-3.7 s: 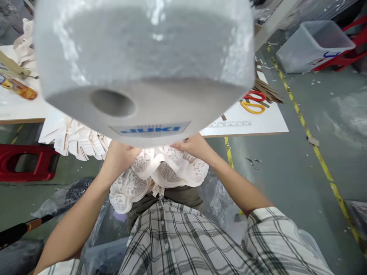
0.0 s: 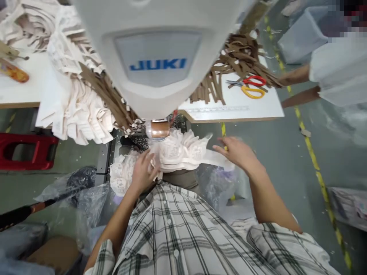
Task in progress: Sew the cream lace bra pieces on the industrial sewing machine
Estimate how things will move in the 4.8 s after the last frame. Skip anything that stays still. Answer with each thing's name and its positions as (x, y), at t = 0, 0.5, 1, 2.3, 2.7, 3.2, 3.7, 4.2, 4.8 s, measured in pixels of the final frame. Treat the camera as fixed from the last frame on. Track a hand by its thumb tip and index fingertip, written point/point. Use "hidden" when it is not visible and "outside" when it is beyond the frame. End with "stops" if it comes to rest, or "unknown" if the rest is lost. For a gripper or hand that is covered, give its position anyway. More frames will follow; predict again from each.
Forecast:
cream lace bra: (123, 173) (131, 175) (175, 172) (163, 142) (169, 143) (179, 140) (177, 157) (162, 138) (164, 136)
left hand: (156, 166)/(152, 155) (122, 183)/(122, 195) (159, 162)/(153, 171) (146, 124)/(132, 133) (147, 122)/(141, 128) (187, 171)/(196, 155) (169, 146)/(162, 156) (149, 122)/(137, 128) (150, 117)/(144, 117)
right hand: (215, 146)/(218, 143) (152, 181)/(150, 167) unknown

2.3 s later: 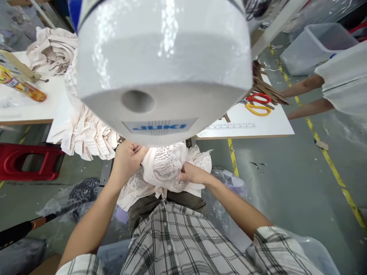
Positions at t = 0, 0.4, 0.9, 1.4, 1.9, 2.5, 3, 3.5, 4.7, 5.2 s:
cream lace bra: (165, 166) (171, 166) (181, 169) (179, 185) (163, 162) (165, 160) (165, 160) (171, 157) (162, 164) (173, 147)
left hand: (148, 148)/(133, 159) (149, 146)/(143, 153) (189, 206)/(198, 193) (170, 173)/(163, 183) (150, 146)/(139, 153) (151, 142)/(146, 141) (151, 141)/(144, 141) (143, 140)/(143, 140) (147, 146)/(140, 155) unknown
right hand: (176, 175)/(166, 166) (185, 174)/(183, 179) (201, 183)/(197, 188) (179, 174)/(177, 175) (170, 149)/(176, 150) (169, 146)/(172, 142) (189, 140)/(177, 142) (197, 145)/(193, 144) (164, 146)/(186, 147) (182, 147)/(186, 150)

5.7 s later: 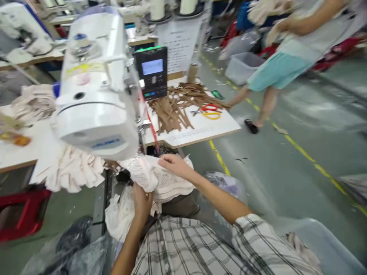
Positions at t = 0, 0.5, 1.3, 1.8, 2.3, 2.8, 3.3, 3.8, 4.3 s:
cream lace bra: (143, 171) (169, 177) (151, 193) hidden hidden hidden hidden hidden hidden
cream lace bra: hidden (112, 222) (130, 250) (155, 212) (141, 179) (141, 177) (142, 179) (146, 178) (148, 195)
left hand: (150, 189)/(146, 178) (149, 202)/(149, 188) (113, 224)/(119, 224) (160, 206)/(150, 218) (129, 167)/(121, 178) (126, 169)/(112, 177) (124, 166)/(111, 175) (122, 168)/(122, 169) (155, 194)/(146, 199)
right hand: (156, 161)/(163, 167) (202, 165)/(207, 170) (127, 269)/(146, 253) (168, 217)/(162, 191) (139, 164)/(154, 168) unknown

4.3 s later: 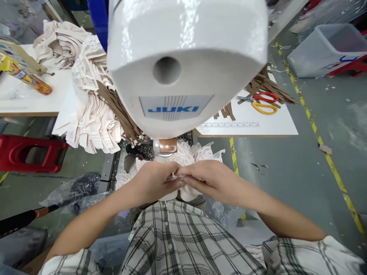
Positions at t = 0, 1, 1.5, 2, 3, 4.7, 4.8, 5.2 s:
cream lace bra: (178, 182) (169, 152) (170, 150) (171, 150) (177, 177) (170, 156) (169, 157) (188, 164)
left hand: (182, 182)/(171, 184) (159, 133)/(155, 128) (155, 132)/(143, 136) (152, 136)/(141, 140) (173, 171)/(168, 170) unknown
right hand: (185, 179)/(177, 179) (172, 141)/(174, 139) (173, 140)/(175, 136) (190, 136)/(186, 120) (174, 169)/(176, 178) (189, 152)/(195, 159) (189, 153)/(191, 159) (233, 159)/(240, 168)

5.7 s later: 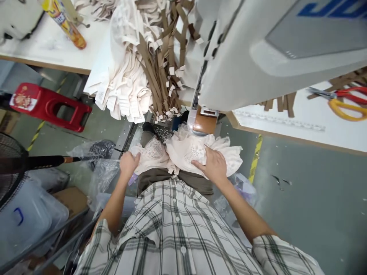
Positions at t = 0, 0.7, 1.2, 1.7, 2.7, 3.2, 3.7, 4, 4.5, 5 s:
cream lace bra: (201, 154) (217, 153) hidden hidden hidden hidden hidden hidden hidden hidden
cream lace bra: (152, 155) (191, 187) (231, 167) (233, 121) (222, 134) (245, 128) (233, 127) (232, 114) (235, 111) (217, 121)
left hand: (139, 153)/(136, 155) (178, 160)/(174, 166) (226, 166)/(204, 171) (193, 113)/(176, 120) (189, 110)/(181, 113) (250, 203)/(287, 187) (204, 121)/(188, 126) (195, 111)/(185, 114) (196, 108)/(190, 107) (192, 106)/(184, 109)
right hand: (193, 160)/(203, 145) (195, 209)/(205, 211) (219, 169)/(214, 163) (213, 114)/(224, 127) (221, 152)/(213, 157) (238, 181)/(232, 190) (220, 127)/(223, 138) (216, 116)/(219, 125) (219, 113)/(221, 119) (227, 132)/(208, 131)

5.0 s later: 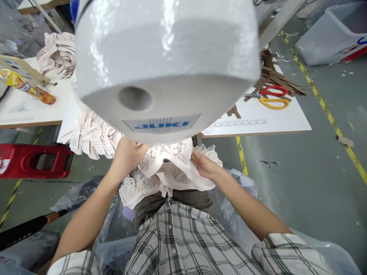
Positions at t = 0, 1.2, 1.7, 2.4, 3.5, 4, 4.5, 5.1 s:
cream lace bra: (167, 158) (168, 172) (165, 162) (173, 162) (180, 173) (190, 168) (190, 168) hidden
cream lace bra: hidden hidden hidden (133, 191) (144, 184) (156, 202) (180, 254) (171, 173)
left hand: (151, 143)/(144, 148) (158, 154)/(155, 157) (151, 145)/(142, 153) (175, 185)/(158, 161) (128, 188)/(127, 195) (150, 201)/(148, 205) unknown
right hand: (191, 152)/(179, 152) (171, 156)/(191, 162) (167, 146)/(189, 149) (183, 150)/(198, 157) (183, 177)/(185, 156) (156, 232)/(164, 221) outside (174, 152)/(187, 162)

